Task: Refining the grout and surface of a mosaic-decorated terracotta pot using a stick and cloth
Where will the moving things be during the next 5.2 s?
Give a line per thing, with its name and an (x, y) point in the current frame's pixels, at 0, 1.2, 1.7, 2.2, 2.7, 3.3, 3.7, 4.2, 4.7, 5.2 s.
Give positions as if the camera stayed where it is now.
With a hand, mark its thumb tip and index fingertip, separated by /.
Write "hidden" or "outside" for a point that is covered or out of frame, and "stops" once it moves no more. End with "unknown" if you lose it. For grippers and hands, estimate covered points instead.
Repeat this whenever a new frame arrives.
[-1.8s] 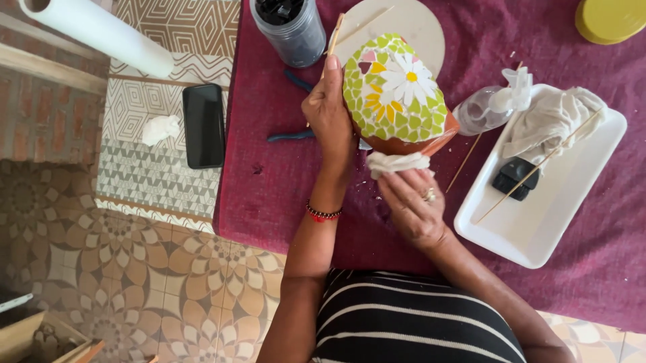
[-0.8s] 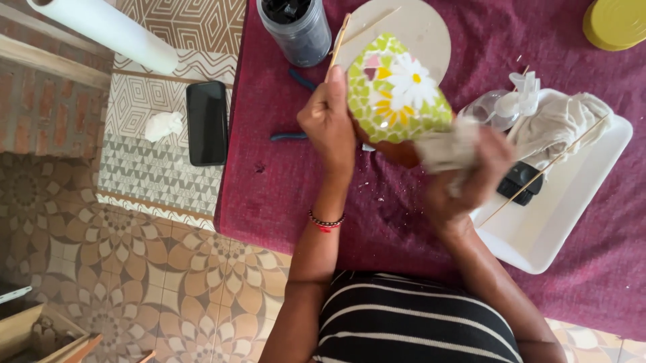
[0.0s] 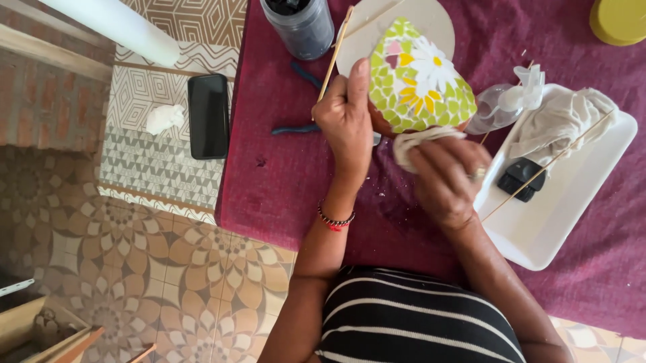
mosaic-decorated terracotta pot: (417, 83) (407, 96) (411, 92) (400, 98) (412, 104) (404, 105) (405, 105) (405, 105) (424, 95) (413, 80)
small crumpled white cloth: (419, 143) (446, 118) (415, 135) (419, 136) (432, 141) (445, 131) (454, 126) (428, 152) (431, 148) (414, 144)
left hand: (360, 69)/(357, 109) (374, 134)/(386, 132) (383, 132)/(395, 142) (380, 146)/(388, 152) (391, 146)/(398, 151) (371, 148)/(382, 157) (370, 144)/(383, 156) (371, 147)/(383, 151) (381, 116)/(389, 126) (384, 98)/(383, 115)
right hand: (420, 166)/(410, 153) (445, 141)/(435, 128) (421, 154)/(405, 149) (428, 152)/(410, 147) (435, 154)/(417, 149) (438, 152)/(423, 143) (457, 144)/(439, 133) (435, 160)/(430, 161) (427, 151)/(437, 153) (431, 163)/(416, 137)

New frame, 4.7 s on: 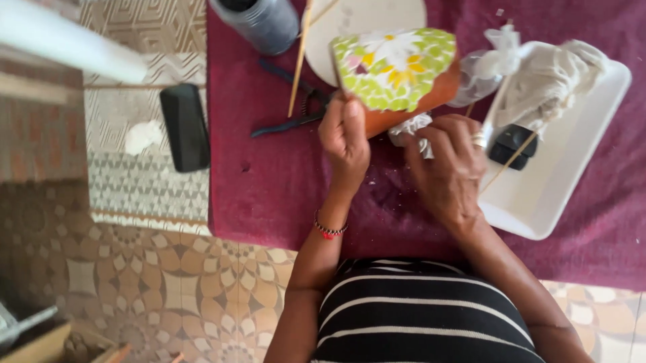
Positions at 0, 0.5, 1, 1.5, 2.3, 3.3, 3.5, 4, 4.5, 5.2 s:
mosaic-decorated terracotta pot: (396, 78) (382, 64) (380, 82) (416, 92) (386, 89) (392, 79) (393, 73) (403, 70) stops
small crumpled white cloth: (412, 131) (399, 128) (410, 141) (416, 148) (406, 147) stops
long thin wooden skewer: (471, 107) (471, 107) (471, 107) (471, 107) (505, 64) (498, 173) (467, 181) (463, 180) stops
left hand: (350, 107)/(362, 116) (350, 88)/(354, 105) (378, 123)/(368, 129) (435, 154)/(421, 162) (462, 133)/(469, 123) (375, 119)/(365, 133) (358, 80)/(361, 106) (376, 46)/(356, 64) (366, 66)/(355, 50) (364, 67)/(355, 52)
right hand: (407, 136)/(416, 137) (413, 147)/(394, 123) (404, 149)/(405, 127) (430, 155)/(433, 133) (482, 120)/(487, 112) (463, 129)/(479, 145) (438, 129)/(446, 127) (412, 116)/(428, 134) (416, 106)/(429, 126) (415, 107)/(425, 127)

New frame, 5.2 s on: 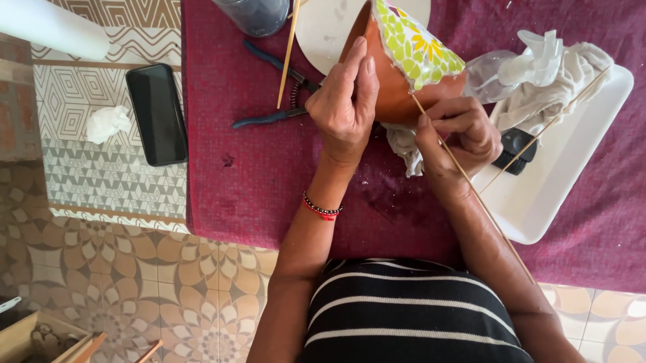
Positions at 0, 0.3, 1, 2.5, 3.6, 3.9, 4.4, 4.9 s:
mosaic-decorated terracotta pot: (406, 63) (407, 63) (407, 65) (401, 58) stops
long thin wooden skewer: (471, 188) (467, 186) (449, 182) (422, 176) (421, 172) (421, 172) (419, 167) (419, 174)
right hand: (423, 109)/(434, 133) (424, 107)/(433, 132) (415, 102)/(423, 125) (392, 91)/(400, 112) (388, 84)/(394, 104) (386, 80)/(390, 100) (384, 79)/(388, 98) (391, 92)/(392, 108)

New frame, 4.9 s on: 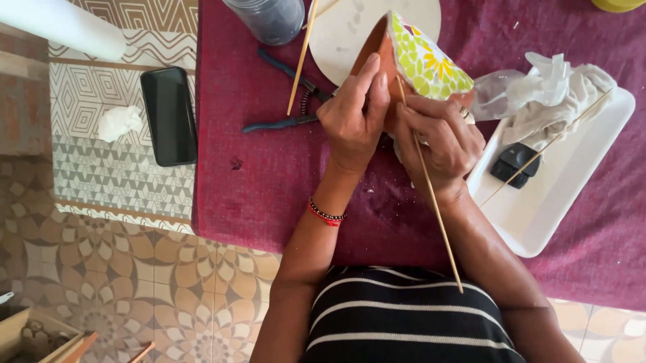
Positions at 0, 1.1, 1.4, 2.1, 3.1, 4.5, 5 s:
mosaic-decorated terracotta pot: (412, 69) (412, 74) (412, 72) (414, 70) (417, 77) (424, 78) (428, 80)
long thin wooden skewer: (430, 186) (435, 191) (436, 191) (427, 188) (442, 206) (444, 203) (497, 205)
right hand: (405, 106)/(405, 121) (407, 107)/(410, 127) (408, 108)/(411, 128) (401, 107)/(408, 125) (423, 133)/(425, 146) (424, 126)/(426, 142) (440, 133)/(456, 153)

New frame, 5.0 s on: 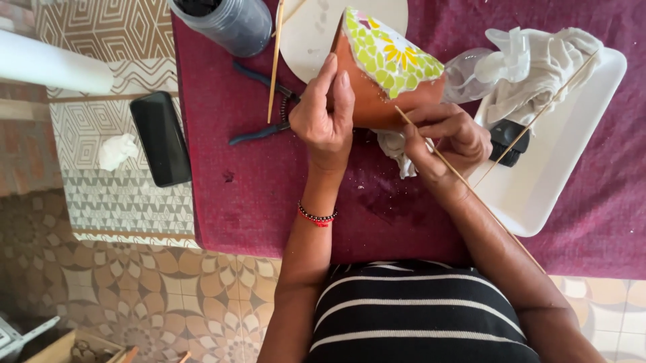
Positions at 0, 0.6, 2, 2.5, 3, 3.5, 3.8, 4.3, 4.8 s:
long thin wooden skewer: (470, 190) (476, 182) (486, 194) (488, 186) (500, 184) (500, 178) (499, 181) stops
left hand: (341, 77)/(330, 63) (339, 77)/(329, 63) (338, 77)/(332, 61) (322, 71)/(316, 57) (323, 73)/(318, 59) (323, 73)/(318, 59) (322, 74)/(317, 60) (322, 76)/(317, 62) (320, 78)/(312, 67)
right hand: (406, 123)/(423, 141) (412, 105)/(427, 130) (424, 111)/(436, 125) (428, 117)/(438, 130) (433, 113)/(446, 128) (432, 110)/(445, 124) (431, 113)/(445, 127) (432, 113)/(445, 126) (434, 114)/(448, 131)

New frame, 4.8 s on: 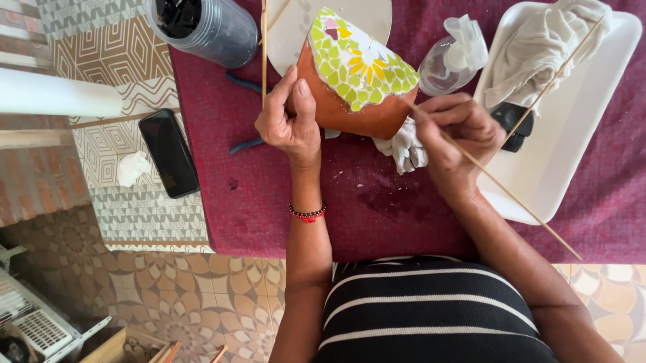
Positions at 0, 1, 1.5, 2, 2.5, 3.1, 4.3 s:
mosaic-decorated terracotta pot: (356, 76) (357, 76) (352, 80) (325, 102) (333, 109) (342, 110) (344, 111)
long thin wooden skewer: (491, 177) (473, 196) (469, 178) (447, 155) (440, 165) (441, 169) (422, 185)
left hand: (299, 84)/(290, 74) (299, 83)/(291, 72) (293, 73)/(291, 63) (318, 82)/(302, 58) (369, 167)/(321, 104) (381, 154)/(327, 103) (377, 147)/(326, 106)
right hand: (417, 109)/(432, 126) (406, 126)/(417, 137) (461, 135)/(435, 149) (375, 124)/(396, 131) (360, 141)/(382, 146) (359, 150)/(380, 156) (354, 152)/(374, 164)

